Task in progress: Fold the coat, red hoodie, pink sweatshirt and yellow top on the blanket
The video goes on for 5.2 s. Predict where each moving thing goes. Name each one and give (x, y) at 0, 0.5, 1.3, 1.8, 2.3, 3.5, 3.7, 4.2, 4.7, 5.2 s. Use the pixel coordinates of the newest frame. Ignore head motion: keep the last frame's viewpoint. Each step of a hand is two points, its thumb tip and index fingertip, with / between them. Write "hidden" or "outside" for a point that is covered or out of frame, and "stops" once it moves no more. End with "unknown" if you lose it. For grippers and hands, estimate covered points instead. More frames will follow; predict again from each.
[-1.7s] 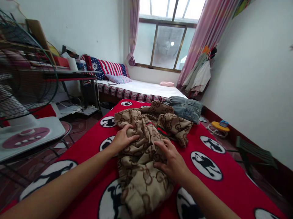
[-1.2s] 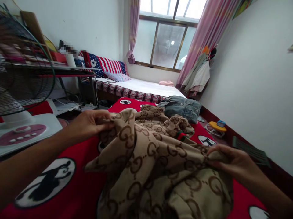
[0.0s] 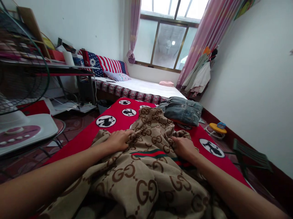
tan GG-patterned coat: (149, 164) (149, 134) (142, 138) (135, 153) (139, 145) (136, 147) (135, 147) (140, 147) (134, 149) (148, 148)
left hand: (127, 143)/(134, 132) (128, 87)/(122, 78) (103, 156)/(115, 148) (61, 191)/(79, 176) (144, 137)/(144, 127) (85, 100)/(80, 101) (106, 82)/(106, 81) (126, 147)/(135, 137) (82, 148)/(84, 149) (147, 167)/(138, 170)
right hand: (176, 147)/(171, 141) (179, 100)/(189, 85) (186, 161)/(177, 153) unknown

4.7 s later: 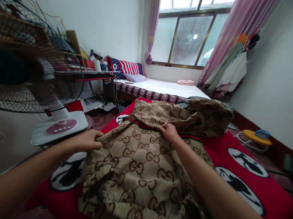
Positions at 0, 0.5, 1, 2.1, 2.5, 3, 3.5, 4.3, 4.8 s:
tan GG-patterned coat: (149, 149) (162, 150) (165, 147) (163, 139) (163, 139) (163, 139) (162, 148) (168, 154) (170, 150)
left hand: (104, 142)/(105, 143) (162, 170)/(152, 171) (154, 134)/(150, 122) (157, 137)/(153, 123) (158, 137)/(154, 126) (158, 137)/(155, 125) (157, 137)/(155, 126) (163, 129)/(158, 122) (162, 132)/(159, 124)
right hand: (161, 126)/(161, 126) (183, 122)/(185, 120) (193, 123)/(201, 120) (154, 100)/(156, 101) (160, 110)/(160, 110) (152, 110)/(152, 109) (153, 123)/(152, 121) (151, 200)/(136, 188) (194, 129)/(192, 125)

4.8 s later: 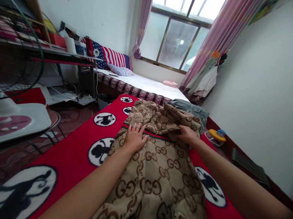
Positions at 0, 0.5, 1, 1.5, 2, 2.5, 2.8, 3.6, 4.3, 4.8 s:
tan GG-patterned coat: (155, 153) (153, 153) (152, 153) (152, 150) (152, 150) (150, 149) (147, 149) (152, 148) (149, 150) (152, 153)
left hand: (148, 135)/(145, 126) (145, 134)/(144, 126) (146, 134)/(145, 126) (122, 114)/(129, 117) (137, 116)/(136, 117) (142, 105)/(142, 99) (137, 108)/(136, 101) (147, 130)/(147, 124) (148, 130)/(148, 124) (146, 128)/(148, 114)
right hand: (178, 132)/(177, 127) (168, 142)/(167, 143) (188, 127)/(191, 125) (125, 208)/(123, 189) outside/(109, 216) unknown

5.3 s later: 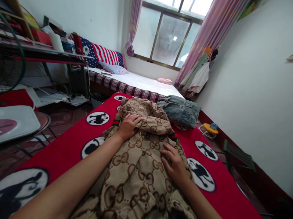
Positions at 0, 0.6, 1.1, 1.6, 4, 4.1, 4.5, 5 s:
left hand: (136, 128)/(142, 118) (138, 129)/(144, 123) (141, 126)/(142, 114) (131, 126)/(126, 115) (130, 121)/(123, 113) (129, 121)/(122, 113) (130, 120)/(129, 116) (133, 123)/(135, 113)
right hand: (164, 158)/(160, 154) (156, 142)/(157, 124) (192, 124)/(190, 122) (186, 168)/(184, 155) (192, 196)/(185, 182) (192, 196)/(185, 182) (187, 144)/(195, 138) (201, 95)/(199, 92)

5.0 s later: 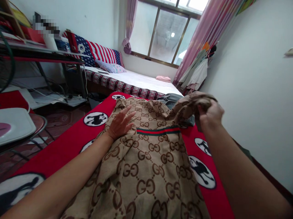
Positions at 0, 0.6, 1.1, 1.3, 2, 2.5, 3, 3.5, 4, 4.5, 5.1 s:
tan GG-patterned coat: (143, 152) (139, 153) (143, 155) (139, 157) (133, 148) (129, 141) (131, 140) (133, 141) (132, 149) (125, 153) (125, 155)
left hand: (132, 123)/(134, 112) (128, 122)/(132, 110) (130, 121)/(137, 119) (125, 93)/(129, 92) (152, 133)/(148, 129) (149, 134)/(145, 130) (149, 133)/(148, 122) (149, 133)/(145, 121) (147, 131)/(146, 123) (119, 122)/(119, 120) (114, 124)/(110, 122)
right hand: (201, 92)/(199, 89) (179, 168)/(179, 151) (190, 200)/(183, 177) (182, 203)/(173, 168) outside/(126, 216) (150, 105)/(147, 101) (155, 102)/(154, 104) (145, 111)/(146, 105) (148, 129)/(147, 123) (142, 134)/(144, 127) (142, 133)/(144, 127)

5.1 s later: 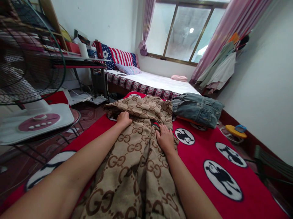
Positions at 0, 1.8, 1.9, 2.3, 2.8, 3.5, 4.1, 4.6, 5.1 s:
tan GG-patterned coat: (140, 149) (142, 145) (144, 143) (143, 148) (144, 149) (144, 140) (147, 138) (145, 141) (146, 145)
right hand: (157, 131)/(158, 125) (167, 125)/(169, 121) (176, 125)/(174, 122) (180, 125)/(173, 123) (157, 134)/(159, 133) (174, 110)/(177, 111) (166, 104)/(166, 105) (155, 126)/(153, 120) (174, 137)/(174, 136)

